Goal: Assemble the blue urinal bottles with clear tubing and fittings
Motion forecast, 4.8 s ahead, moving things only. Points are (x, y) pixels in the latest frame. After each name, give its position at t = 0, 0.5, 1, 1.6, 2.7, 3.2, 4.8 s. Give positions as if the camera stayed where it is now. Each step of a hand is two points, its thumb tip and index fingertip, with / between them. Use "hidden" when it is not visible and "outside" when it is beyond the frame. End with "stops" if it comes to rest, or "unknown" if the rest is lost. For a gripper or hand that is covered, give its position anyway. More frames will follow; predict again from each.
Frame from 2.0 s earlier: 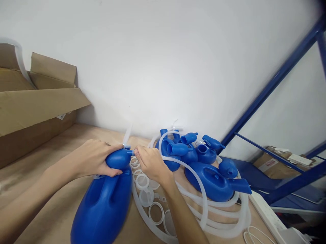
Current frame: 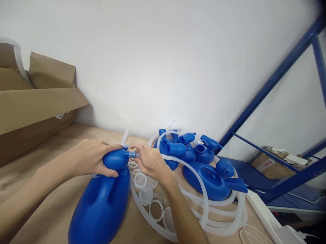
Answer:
blue urinal bottle: (100, 207) (100, 207) (100, 207) (101, 206) (100, 209) (86, 179) (75, 140)
blue funnel receiver: (117, 160) (117, 158) (117, 158) (117, 158) (116, 159) (92, 140) (86, 116)
clear corrugated tube: (172, 237) (172, 237) (172, 238) (172, 237) (175, 237) outside (50, 183)
left hand: (118, 173)/(123, 147) (119, 172)/(121, 147) (120, 171)/(121, 148) (120, 170)/(121, 147) (120, 171)/(121, 148) (95, 146)/(95, 129) (136, 175)/(142, 171)
right hand: (133, 156)/(128, 147) (131, 156)/(129, 150) (132, 158)/(133, 141) (131, 154)/(134, 158) (138, 170)/(146, 164) (202, 178)/(195, 162) outside/(91, 214)

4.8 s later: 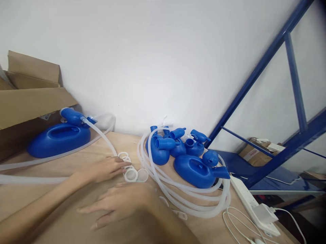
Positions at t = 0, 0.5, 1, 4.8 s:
clear corrugated tube: hidden (70, 178) (83, 177) (83, 177)
blue funnel receiver: (167, 144) (165, 144) (162, 148) (173, 149)
white plastic ring: (123, 156) (123, 156) (125, 155) (149, 146)
right hand: (90, 233)/(80, 207) (163, 151)/(165, 136) (160, 155)/(162, 143) (180, 143)/(175, 140)

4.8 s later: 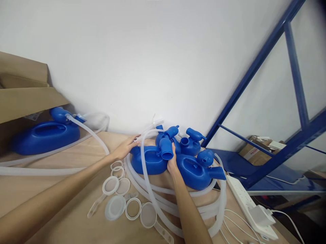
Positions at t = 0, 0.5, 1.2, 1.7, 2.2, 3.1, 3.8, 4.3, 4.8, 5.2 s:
blue funnel receiver: (166, 148) (167, 150) (166, 150) (166, 147) (152, 157) (153, 148) (168, 164) (141, 184) (148, 167) (153, 156)
white plastic ring: (117, 165) (117, 157) (127, 140) (136, 141) (150, 158) (135, 141) (151, 161) (143, 156) (136, 151) (131, 148)
left hand: (139, 139)/(140, 135) (122, 156)/(122, 153) (133, 142)/(134, 135) (142, 143)/(144, 132) (149, 164)/(158, 146) (140, 147)/(141, 135) (145, 169)/(157, 144) (129, 169)/(150, 144) (126, 166)/(149, 142) (132, 149)/(134, 153)
right hand: (173, 142)/(168, 139) (166, 162)/(167, 137) (162, 163)/(164, 138) (161, 153)/(161, 141) (141, 170)/(148, 147) (150, 184)/(157, 131) (171, 150)/(161, 154) (139, 169)/(136, 171) unknown

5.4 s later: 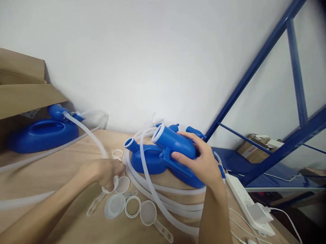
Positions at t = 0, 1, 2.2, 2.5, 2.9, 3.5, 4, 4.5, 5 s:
blue funnel receiver: (175, 144) (175, 143) (171, 146) (169, 147) (157, 149) (147, 155) (150, 171) (159, 158) (154, 158)
white plastic ring: (158, 134) (159, 134) (155, 139) (154, 138) (142, 143) (129, 146) (127, 161) (141, 159) hidden
clear lid with strap: (108, 187) (108, 187) (111, 183) hidden hidden hidden hidden (146, 161) (137, 169)
white plastic ring: (111, 184) (111, 174) (106, 171) stops
left hand: (115, 186)/(118, 178) (110, 168)/(118, 166) (118, 182)/(123, 179) (125, 152)/(129, 148) (133, 138)/(125, 135) (128, 136)/(135, 136) (135, 158)/(145, 137) (142, 182)/(157, 142) (148, 176)/(150, 150)
right hand: (170, 151)/(175, 134) (170, 147)/(175, 134) (167, 151)/(171, 137) (171, 144)/(166, 137) (161, 141)/(152, 140) (145, 159)/(146, 143) (141, 184)/(145, 156) (163, 160)/(157, 146) (156, 148)/(144, 147)

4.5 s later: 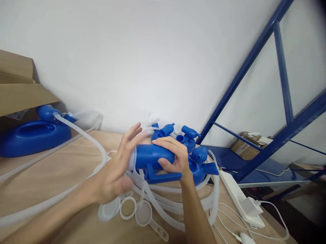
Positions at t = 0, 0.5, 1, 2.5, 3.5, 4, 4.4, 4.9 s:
blue funnel receiver: (153, 157) (148, 158) (145, 156) (141, 159) (138, 160) (139, 160) stops
clear lid with strap: (131, 161) (129, 166) (129, 153) (126, 163) (120, 162) hidden hidden hidden
left hand: (134, 182)/(150, 142) (141, 176)/(144, 150) (133, 152)/(139, 146) (135, 155)/(143, 155) (134, 156)/(143, 155) (135, 156)/(141, 155) (136, 156)/(142, 156) (136, 154)/(142, 159)
right hand: (156, 160)/(151, 145) (150, 147)/(138, 147) (147, 159)/(141, 139) (141, 159)/(147, 158) (140, 161)/(142, 157) (141, 163)/(142, 159) (142, 164)/(145, 159) (143, 166)/(145, 167)

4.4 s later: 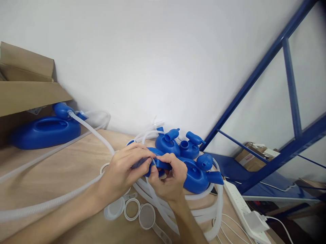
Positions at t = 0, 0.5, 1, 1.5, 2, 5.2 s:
blue funnel receiver: (153, 163) (154, 163) (156, 164) (152, 171) (153, 164) (66, 162)
clear corrugated tube: (154, 197) (154, 197) (154, 197) (154, 197) (154, 197) (136, 173)
left hand: (148, 158)/(155, 159) (149, 157)/(154, 161) (153, 169)/(159, 150) (146, 150)/(149, 150) (145, 165)/(154, 150) (127, 142)/(129, 141)
right hand: (154, 166)/(157, 162) (154, 168)/(157, 169) (160, 154)/(156, 152) (152, 158)/(152, 147) (151, 161)/(149, 157) (152, 163)/(152, 146)

